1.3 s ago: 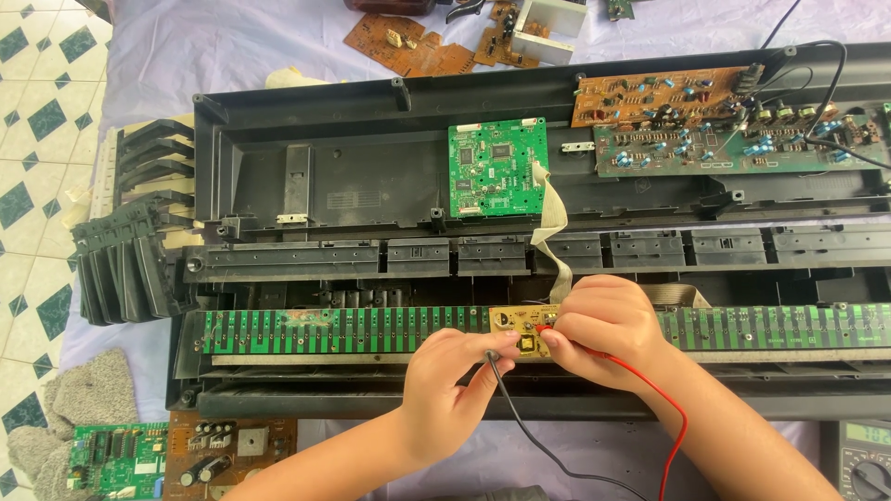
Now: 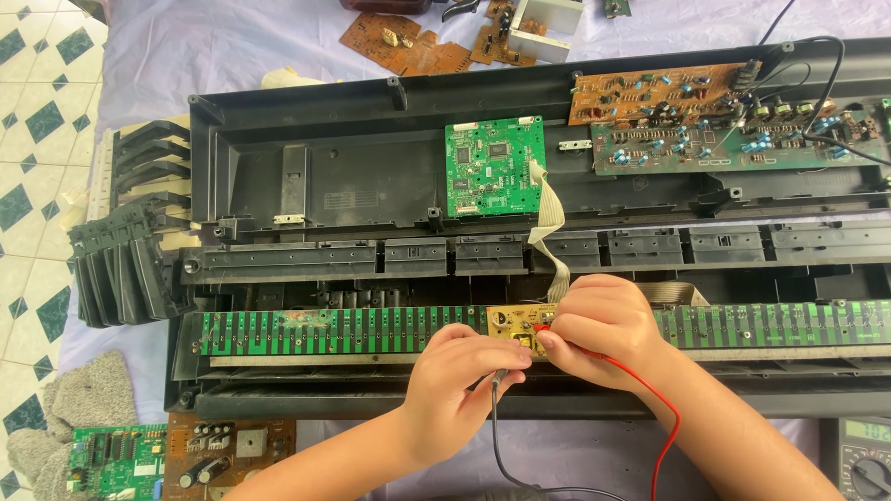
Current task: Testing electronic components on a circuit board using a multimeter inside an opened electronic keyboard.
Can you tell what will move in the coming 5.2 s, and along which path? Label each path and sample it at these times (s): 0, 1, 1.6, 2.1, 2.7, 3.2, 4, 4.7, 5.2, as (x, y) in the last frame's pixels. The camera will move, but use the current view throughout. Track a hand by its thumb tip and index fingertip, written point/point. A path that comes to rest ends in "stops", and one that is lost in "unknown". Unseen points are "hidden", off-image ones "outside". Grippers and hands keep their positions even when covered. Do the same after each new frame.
red multimeter probe: (550, 331) (577, 333) (573, 328) (577, 306) (610, 319) (607, 368) (591, 361) (573, 362) (582, 383)
left hand: (517, 369)/(524, 368) (517, 369)/(520, 364) (515, 366)/(520, 362) (515, 365)/(521, 361) (514, 363)/(520, 360) (504, 366)/(512, 360) (522, 377)/(541, 376) (523, 386)/(539, 385) (520, 391)/(545, 386)
right hand: (544, 332)/(575, 343) (587, 311)/(611, 339) (585, 309)/(606, 337) (586, 257)/(617, 313) (624, 268)/(628, 317) (669, 320)/(614, 358) (614, 346)/(592, 366) (582, 350)/(579, 371) (555, 375)/(558, 369)

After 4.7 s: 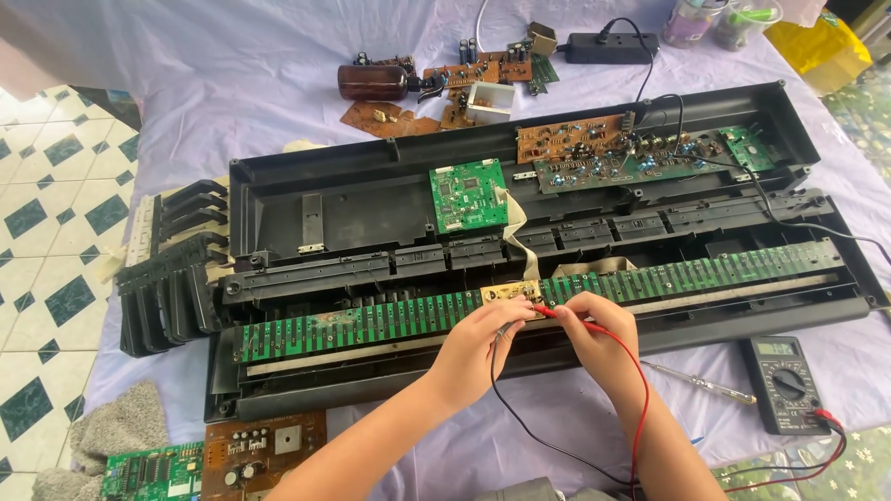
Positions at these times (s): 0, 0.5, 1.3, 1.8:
red multimeter probe: (554, 315) (564, 322) (575, 319) (600, 379)
black multimeter probe: (501, 330) (504, 329) (498, 333) (552, 356)
left hand: (522, 320)/(533, 317) (520, 325)/(538, 316) (520, 326)/(532, 312) (536, 352)/(546, 335)
right hand: (559, 303)/(560, 321) (543, 322)/(545, 316) (596, 312)/(560, 324) (569, 362)/(548, 333)

